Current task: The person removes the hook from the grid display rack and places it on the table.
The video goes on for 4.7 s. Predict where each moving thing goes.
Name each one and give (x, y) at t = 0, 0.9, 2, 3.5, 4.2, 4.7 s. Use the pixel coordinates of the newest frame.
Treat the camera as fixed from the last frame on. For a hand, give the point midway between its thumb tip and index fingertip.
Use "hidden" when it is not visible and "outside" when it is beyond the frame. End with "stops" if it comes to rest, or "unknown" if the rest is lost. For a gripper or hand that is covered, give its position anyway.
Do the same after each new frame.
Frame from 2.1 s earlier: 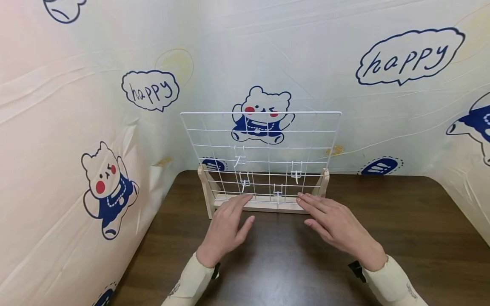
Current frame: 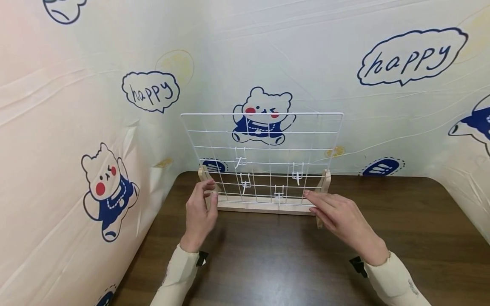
left hand: (207, 187) (199, 183) (189, 179) (189, 175) (189, 170) (190, 166)
right hand: (301, 203) (300, 199) (299, 195) (295, 189) stops

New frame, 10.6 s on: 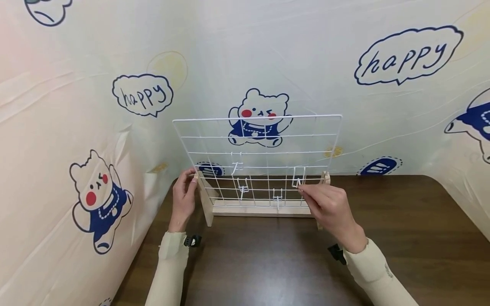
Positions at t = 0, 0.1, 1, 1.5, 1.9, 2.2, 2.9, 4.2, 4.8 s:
white wire hook: (299, 179) (299, 179) (302, 189) (303, 193) (303, 197) (303, 198) (305, 203) (308, 216) (307, 223)
right hand: (293, 191) (293, 192) (296, 203) (297, 207) (297, 208) (298, 208) (300, 213) (301, 223) (304, 228)

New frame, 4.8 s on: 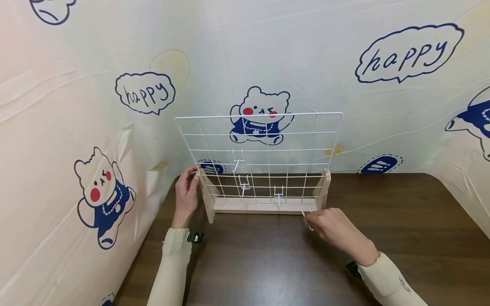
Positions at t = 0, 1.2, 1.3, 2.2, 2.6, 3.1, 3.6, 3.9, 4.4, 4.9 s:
white wire hook: (308, 220) (308, 226) (308, 225) (304, 223) (303, 223) (302, 223) stops
right hand: (304, 225) (302, 230) (301, 230) (296, 233) (296, 235) (295, 236) stops

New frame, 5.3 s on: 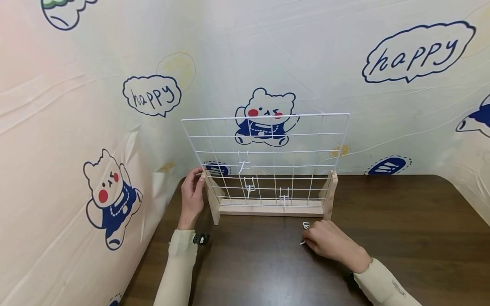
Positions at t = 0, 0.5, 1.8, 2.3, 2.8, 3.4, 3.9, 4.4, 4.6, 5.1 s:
white wire hook: (306, 229) (305, 233) (308, 240) stops
right hand: (302, 243) (298, 240) (283, 221) (279, 215) (277, 211) (276, 209) (273, 205) (268, 202) (266, 201) (261, 198)

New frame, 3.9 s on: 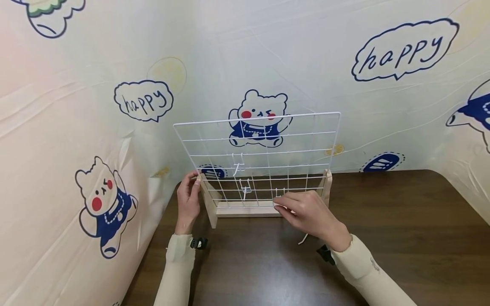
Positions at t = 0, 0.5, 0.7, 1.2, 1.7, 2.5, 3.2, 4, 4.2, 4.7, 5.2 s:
right hand: (268, 206) (263, 203) (261, 202) (257, 199) (253, 195) (246, 190) (240, 186) (234, 182) (233, 181) (228, 179) (226, 178)

